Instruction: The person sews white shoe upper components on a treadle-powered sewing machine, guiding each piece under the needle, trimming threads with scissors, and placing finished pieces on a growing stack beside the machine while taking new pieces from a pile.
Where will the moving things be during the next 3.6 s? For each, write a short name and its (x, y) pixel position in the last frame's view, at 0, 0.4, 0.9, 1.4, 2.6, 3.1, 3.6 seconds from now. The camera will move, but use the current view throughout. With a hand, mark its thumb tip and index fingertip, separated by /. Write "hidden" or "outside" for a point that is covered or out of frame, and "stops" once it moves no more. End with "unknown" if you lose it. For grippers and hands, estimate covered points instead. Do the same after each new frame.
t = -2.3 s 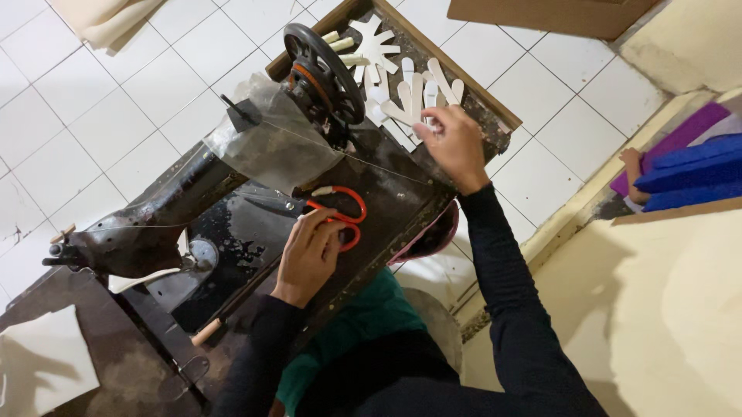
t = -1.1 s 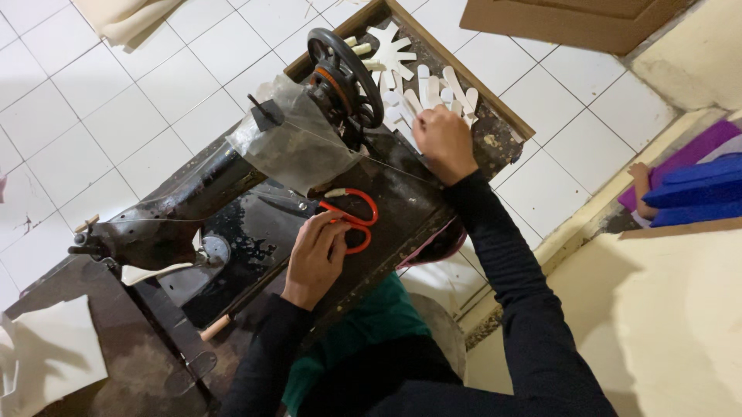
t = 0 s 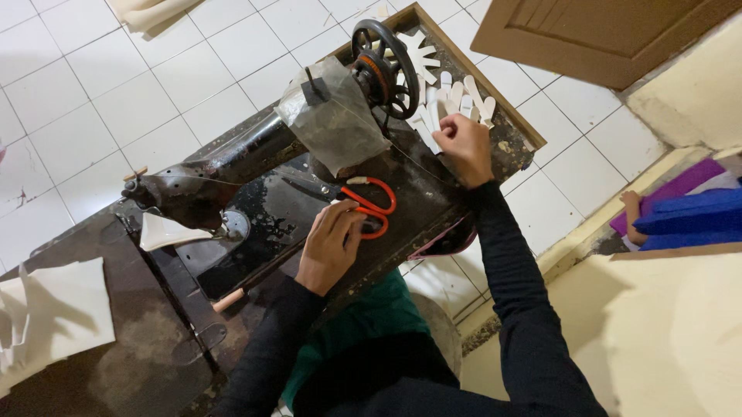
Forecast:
white shoe upper panel: (166, 233) (166, 233) (166, 233) (166, 233) (166, 233) (153, 211) (180, 242)
white strip with rounded end: (445, 127) (380, 203) (262, 263) (235, 282) (234, 275) (181, 234) (197, 240)
left hand: (359, 226)/(360, 215) (360, 224)/(353, 202) (253, 258)/(254, 248) (226, 270)/(232, 268) (226, 274)/(223, 260) (172, 235)/(161, 228) (214, 260)/(200, 245)
right hand: (438, 129)/(441, 125) (396, 227)/(396, 219) (270, 254)/(258, 243) (234, 278)/(222, 268) (238, 345)/(236, 309) (191, 175)/(189, 176) (236, 185)/(235, 184)

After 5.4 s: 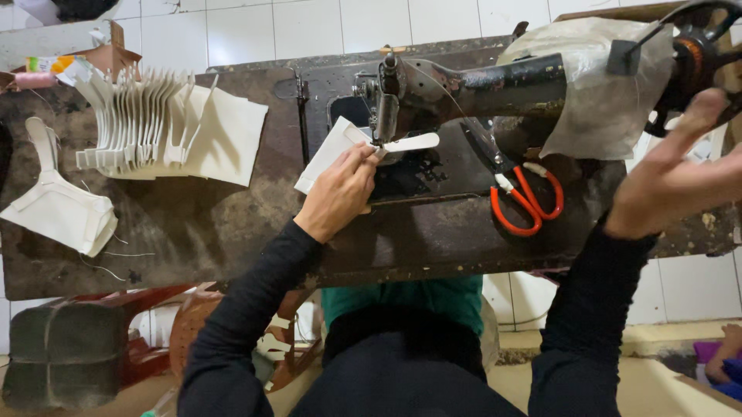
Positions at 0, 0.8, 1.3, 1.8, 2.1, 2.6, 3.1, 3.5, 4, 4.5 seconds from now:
white shoe upper panel: (334, 155) (329, 145) (333, 142) (334, 139) (332, 139) (355, 185) (398, 193) (403, 187) (407, 187) (421, 161)
white strip with rounded end: (410, 144) (396, 146) (396, 145) (396, 145) (395, 144) hidden hidden hidden hidden (355, 141)
left hand: (371, 177)/(381, 152) (366, 167)/(367, 155) (367, 163)/(370, 152) (369, 164)/(373, 152) (366, 166)/(370, 155) (367, 156)/(362, 144) (364, 204)/(373, 160) (373, 177)/(375, 159) (375, 169)/(378, 158) (394, 182)/(386, 178)

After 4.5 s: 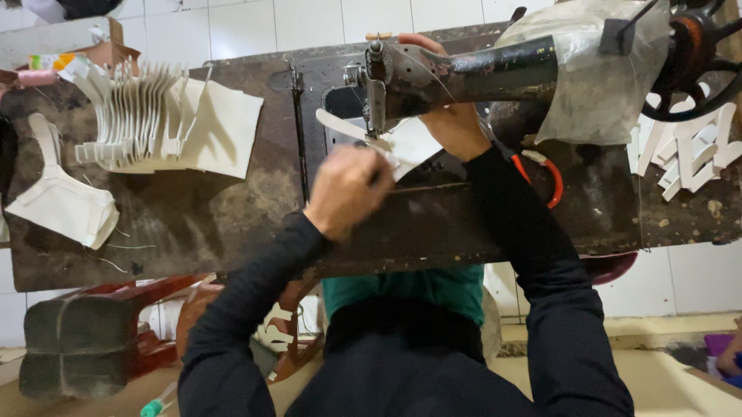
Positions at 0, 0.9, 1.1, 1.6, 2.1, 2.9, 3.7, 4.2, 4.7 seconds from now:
white shoe upper panel: (410, 146) (405, 142) (404, 141) (405, 137) (347, 88) (343, 75) (345, 55) (330, 59) (325, 58)
white strip with rounded end: (344, 127) hidden hidden hidden (372, 172) (376, 156) (375, 142) hidden hidden
left hand: (385, 168)/(377, 164) (360, 142)/(359, 136) (360, 142)/(358, 137) (368, 153)/(357, 148) (369, 154)/(364, 122) (371, 162)/(366, 122) (371, 147)/(367, 120) stops
right hand: (395, 101)/(401, 43) (409, 106)/(407, 85) (406, 104)/(403, 77) (400, 102)/(404, 57) (405, 138)/(407, 132) (399, 161)/(388, 148) (411, 112)/(410, 96) (409, 112)/(405, 91) (412, 110)/(410, 110)

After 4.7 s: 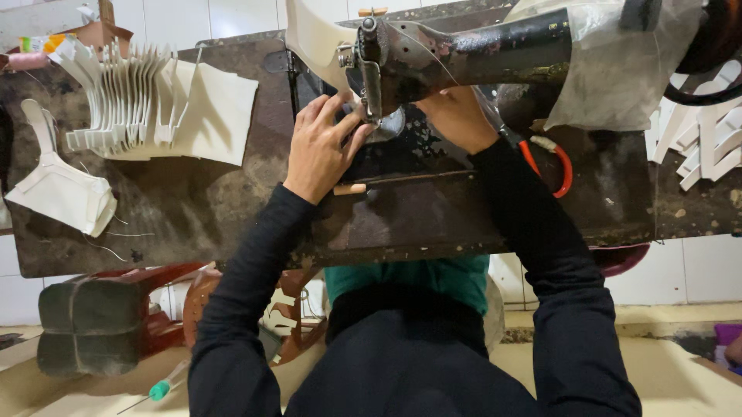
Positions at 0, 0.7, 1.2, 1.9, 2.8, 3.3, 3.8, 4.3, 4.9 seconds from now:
white shoe upper panel: (315, 37) (275, 154) (291, 184) (381, 229) (399, 204) (396, 186) (393, 175) (393, 167) (390, 165)
left hand: (366, 129)/(362, 109) (360, 143)/(354, 118) (363, 153)/(360, 125) (381, 158)/(373, 137) (377, 166)/(372, 141) (374, 156)/(358, 117) (371, 140)/(354, 110) (370, 134)/(358, 104) (364, 136)/(344, 135)
right hand: (410, 92)/(408, 93) (405, 88)/(403, 77) (404, 93)/(401, 84) (406, 91)/(405, 84) (400, 151)/(389, 135) (401, 148)/(390, 135) (404, 139)/(400, 127) (404, 134)/(400, 125) (402, 130)/(398, 121)

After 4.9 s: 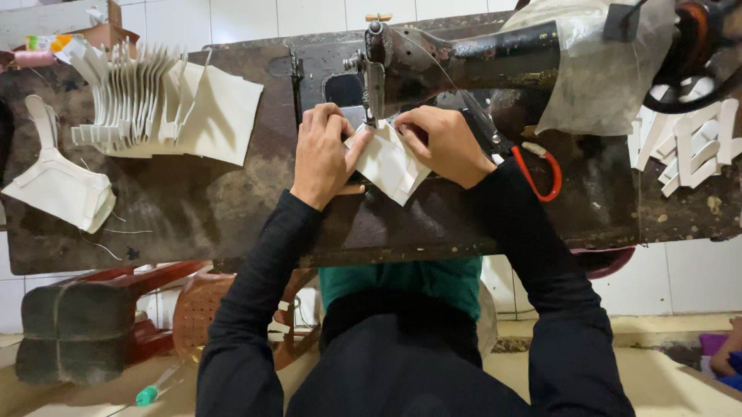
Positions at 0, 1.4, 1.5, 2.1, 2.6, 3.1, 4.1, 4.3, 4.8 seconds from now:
white shoe upper panel: (391, 164) (383, 186) (375, 200) (343, 169) (317, 142) (310, 134) (312, 119) stops
white strip with rounded end: hidden (345, 112) (334, 128) (302, 95) (295, 83) (291, 74) (305, 58) (301, 58) (306, 55)
small white tab: hidden hidden hidden hidden (429, 213) (369, 134) stops
black sewing machine handwheel: (697, 43) (710, 35) (710, 31) (695, 31) (695, 31) (695, 31) (698, 30) (702, 33) (696, 31)
left hand: (366, 135)/(347, 134) (350, 167)/(335, 173) (342, 180)/(328, 188) (315, 144)/(293, 145) (367, 161)/(358, 147) (361, 162)/(355, 149) (359, 163)/(372, 130) (358, 174)/(369, 124) (357, 165)/(368, 126)
right hand: (403, 130)/(400, 121) outside outside (699, 86)/(696, 62) (447, 187)/(458, 171) (383, 127)/(382, 123) (707, 9)/outside outside (691, 62)/(709, 60)

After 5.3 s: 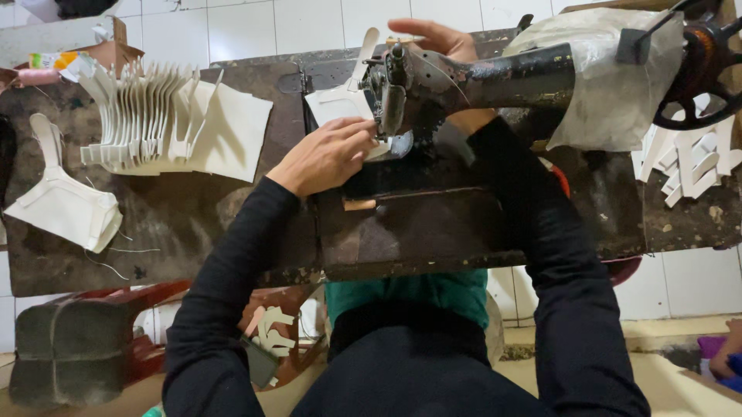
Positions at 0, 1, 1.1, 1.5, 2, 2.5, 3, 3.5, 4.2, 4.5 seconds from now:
white shoe upper panel: (339, 107) (361, 166) (376, 170) (391, 181) (404, 178) (426, 144) (407, 126) (368, 111) (354, 157) (375, 168)
white strip with rounded end: (365, 53) (298, 127) (297, 153) (318, 184) (342, 220) (469, 189) hidden hidden (313, 98) (302, 140)
left hand: (363, 158)/(369, 147) (391, 171)/(383, 152) (398, 178)/(388, 152) (380, 158)/(377, 143) (380, 164)/(373, 138) (385, 178)/(370, 161) (377, 149)/(379, 125) (377, 157)/(379, 129) (384, 167)/(378, 155) (396, 177)/(384, 158)
right hand: (403, 59)/(393, 37) (421, 127)/(417, 115) (425, 123)/(418, 106) (429, 112)/(419, 103) (420, 120)/(415, 103) (425, 115)/(419, 109) (430, 118)/(426, 117) (428, 118)/(424, 119) (429, 120)/(433, 132) (428, 120)/(422, 116)

